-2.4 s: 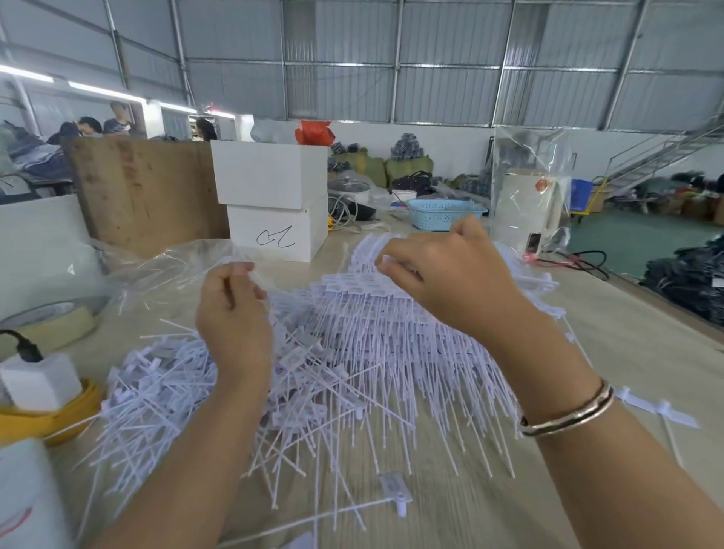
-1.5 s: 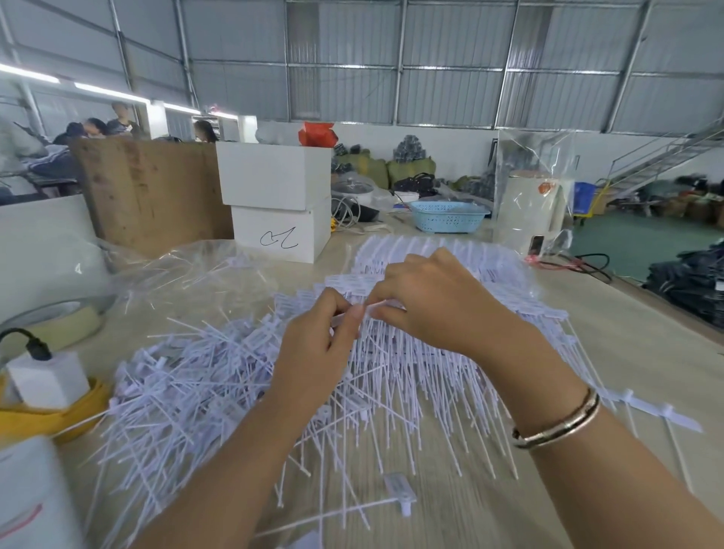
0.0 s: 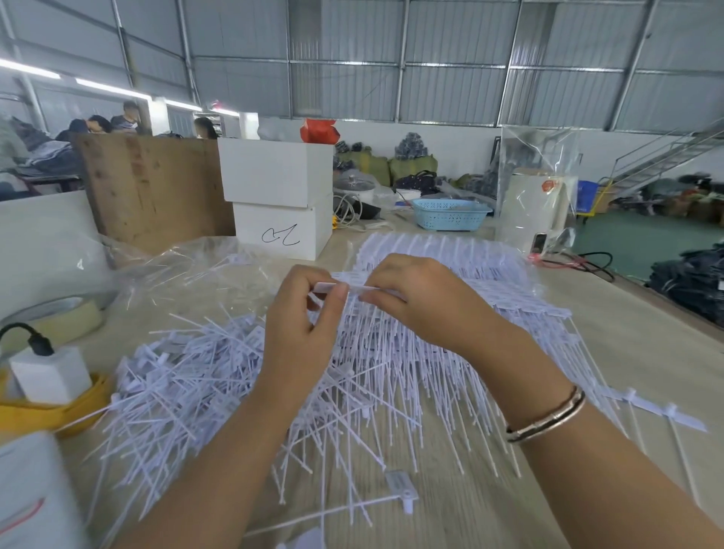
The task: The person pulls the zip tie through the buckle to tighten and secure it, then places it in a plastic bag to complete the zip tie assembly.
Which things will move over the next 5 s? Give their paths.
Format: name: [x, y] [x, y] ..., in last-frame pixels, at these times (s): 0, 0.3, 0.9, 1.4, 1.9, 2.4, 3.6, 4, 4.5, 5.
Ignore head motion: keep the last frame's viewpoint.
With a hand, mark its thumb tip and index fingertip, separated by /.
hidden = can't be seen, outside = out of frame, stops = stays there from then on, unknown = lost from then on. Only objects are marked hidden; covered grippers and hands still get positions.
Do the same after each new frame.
short strip of white zip ties: [356, 290] [352, 289] [375, 260] [369, 284] [354, 291] [381, 239] hidden hidden hidden hidden
strip of white zip ties: hidden hidden hidden hidden hidden [477, 294] [452, 299] [459, 263] [471, 320] [466, 338]
left hand: [345, 283]/[341, 286] [356, 275]/[356, 276] [262, 266]/[273, 265] [351, 278]/[355, 290] [359, 280]/[361, 284] [261, 253]/[275, 272] [331, 335]/[341, 336] [317, 289]/[321, 273] [357, 321]/[354, 336] [368, 318]/[364, 339]
right hand: [356, 288]/[368, 297] [349, 281]/[362, 291] [389, 270]/[367, 249] [364, 281]/[358, 262] [356, 284]/[373, 305] [383, 238]/[363, 228] [415, 295]/[417, 281] [442, 252]/[426, 241] [434, 334]/[396, 317] [373, 340]/[375, 339]

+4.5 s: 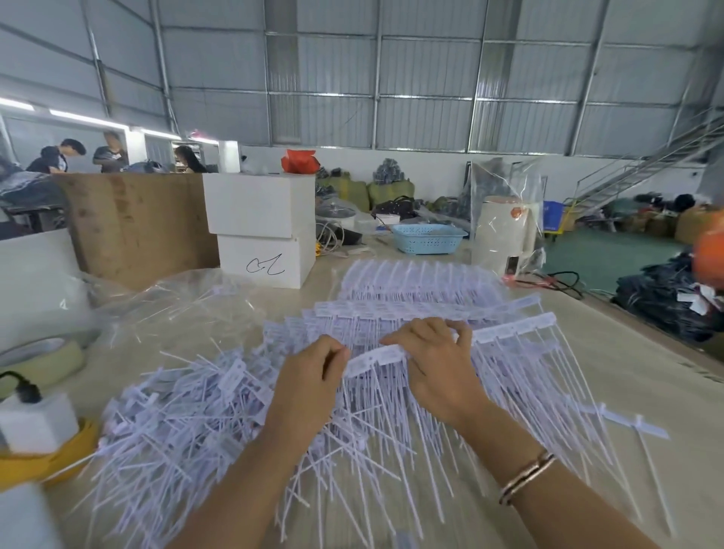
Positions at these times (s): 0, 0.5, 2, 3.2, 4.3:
strip of white zip ties: [452, 345] [449, 363] [454, 363] [452, 350] [471, 342]
left hand: [346, 351]/[343, 366] [357, 348]/[353, 368] [321, 336]/[309, 351] [360, 342]/[369, 374] [298, 332]/[308, 334]
right hand: [419, 360]/[383, 345] [362, 369]/[364, 368] [390, 380]/[375, 353] [373, 364]/[371, 356] [395, 352]/[382, 322]

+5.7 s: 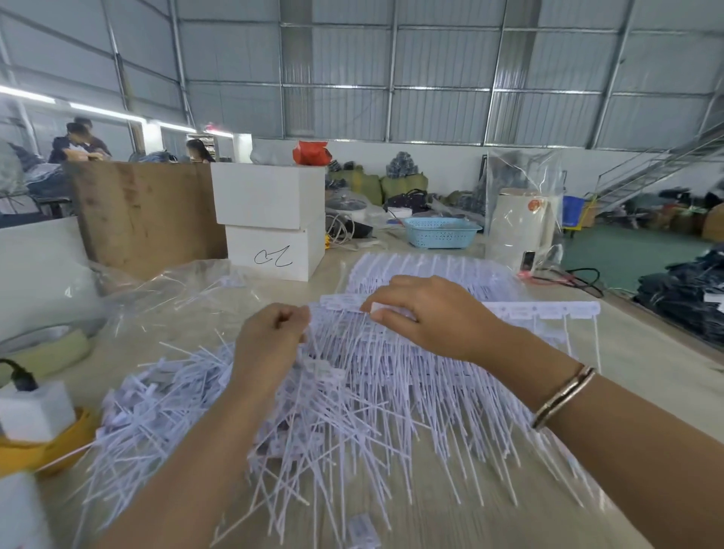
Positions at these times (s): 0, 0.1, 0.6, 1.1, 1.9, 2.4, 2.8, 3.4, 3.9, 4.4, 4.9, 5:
strip of white zip ties: [492, 311] [483, 310] [461, 320] [454, 312] [462, 311] [452, 314] [485, 288] [422, 302] [410, 285] [420, 314] [410, 305] [400, 309]
left hand: [300, 306]/[305, 322] [284, 307]/[296, 321] [373, 315]/[373, 324] [371, 310]/[369, 326] [317, 316]/[324, 327] [387, 319]/[383, 325] [328, 307]/[328, 319] [344, 311]/[344, 319] [342, 279]/[338, 297] [322, 301]/[315, 327] [286, 316]/[285, 326] [296, 316]/[304, 331]
right hand: [373, 307]/[360, 305] [387, 307]/[360, 291] [382, 328]/[372, 309] [377, 321]/[383, 325] [394, 319]/[358, 277] [387, 330]/[398, 340] [384, 289]/[381, 296] [358, 315]/[327, 272] [338, 293]/[340, 303] [339, 311]/[357, 327] [355, 294]/[349, 301] [372, 303]/[353, 292]

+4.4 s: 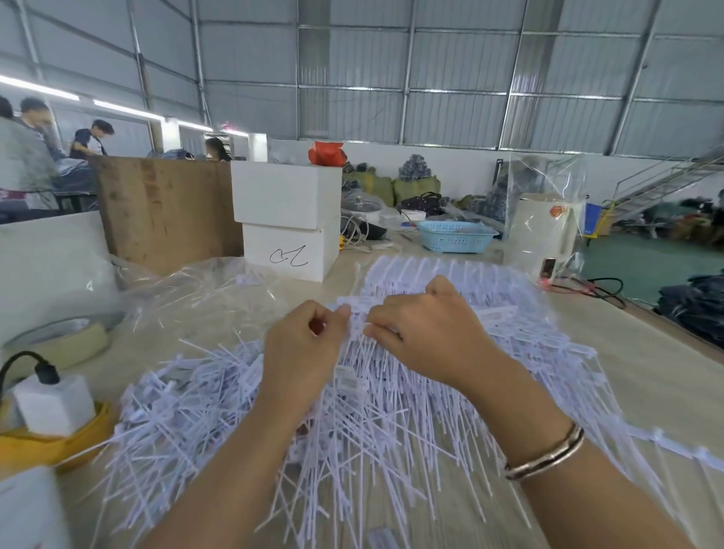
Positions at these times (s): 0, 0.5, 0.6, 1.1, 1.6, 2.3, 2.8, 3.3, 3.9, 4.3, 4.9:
strip of white zip ties: [447, 319] [438, 310] [425, 314] [404, 342] [396, 339] [390, 336] [387, 343] [381, 342] [436, 299] [402, 329] [381, 342]
left hand: [345, 303]/[336, 329] [306, 316]/[305, 327] [317, 316]/[324, 332] [389, 336]/[376, 340] [368, 330]/[365, 349] [373, 338]/[371, 306] [375, 342]/[376, 353] [363, 334]/[366, 361] [324, 316]/[324, 330] [311, 315]/[322, 304] [368, 330]/[364, 357]
right hand: [363, 313]/[381, 330] [381, 296]/[373, 303] [398, 306]/[377, 294] [380, 342]/[369, 312] [379, 322]/[394, 343] [401, 331]/[369, 302] [376, 333]/[398, 349] [373, 331]/[386, 341] [413, 288]/[404, 295] [397, 331]/[370, 295] [375, 334]/[380, 341]

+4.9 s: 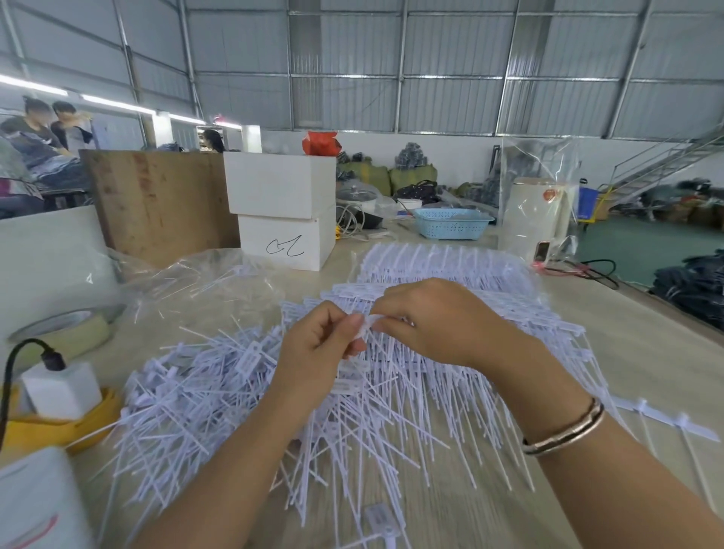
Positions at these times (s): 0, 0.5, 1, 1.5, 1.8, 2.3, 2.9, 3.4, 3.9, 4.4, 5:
strip of white zip ties: [373, 323] [360, 303] [368, 258] hidden hidden hidden hidden hidden hidden hidden hidden
strip of white zip ties: hidden hidden hidden [448, 301] [446, 300] [481, 254] [471, 338] [472, 342] [480, 346] [480, 339] [475, 334]
left hand: [360, 311]/[356, 336] [346, 294]/[351, 313] [290, 300]/[283, 313] [325, 328]/[329, 333] [336, 341]/[341, 347] [339, 355]/[342, 356] [366, 333]/[379, 339] [379, 344]/[373, 357] [387, 342]/[389, 362] [384, 335]/[389, 365] [378, 321]/[387, 339]
right hand: [368, 315]/[373, 322] [366, 294]/[358, 299] [365, 263]/[358, 234] [379, 282]/[371, 281] [383, 299]/[391, 294] [407, 240]/[408, 239] [384, 338]/[387, 337] [384, 351]/[381, 346] [387, 362]/[389, 360] [387, 354]/[386, 350] [390, 336]/[384, 342]

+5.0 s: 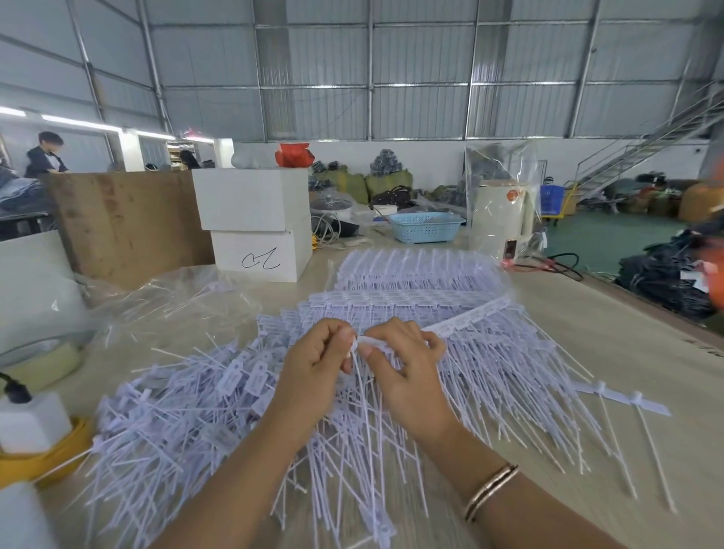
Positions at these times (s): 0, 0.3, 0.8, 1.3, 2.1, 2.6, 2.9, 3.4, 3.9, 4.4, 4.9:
strip of white zip ties: [436, 332] [447, 327] [440, 331] [427, 316] [446, 294] [433, 299] [429, 308] [428, 341] [430, 343] [428, 339] [435, 337]
left hand: [348, 327]/[357, 343] [337, 318]/[351, 336] [366, 336]/[368, 350] [358, 317]/[355, 330] [303, 306]/[316, 320] [348, 303]/[356, 311] [338, 320]/[346, 329] [352, 345]/[349, 354] [355, 347]/[355, 355] [354, 343]/[354, 354] [339, 331]/[345, 340]
right hand: [360, 340]/[355, 347] [373, 326]/[374, 336] [376, 350]/[362, 321] [358, 333]/[362, 340] [377, 302]/[348, 291] [367, 314]/[339, 282] [363, 328]/[374, 327] [360, 351]/[356, 355] [359, 359]/[356, 358] [358, 352]/[353, 353] [365, 340]/[359, 347]

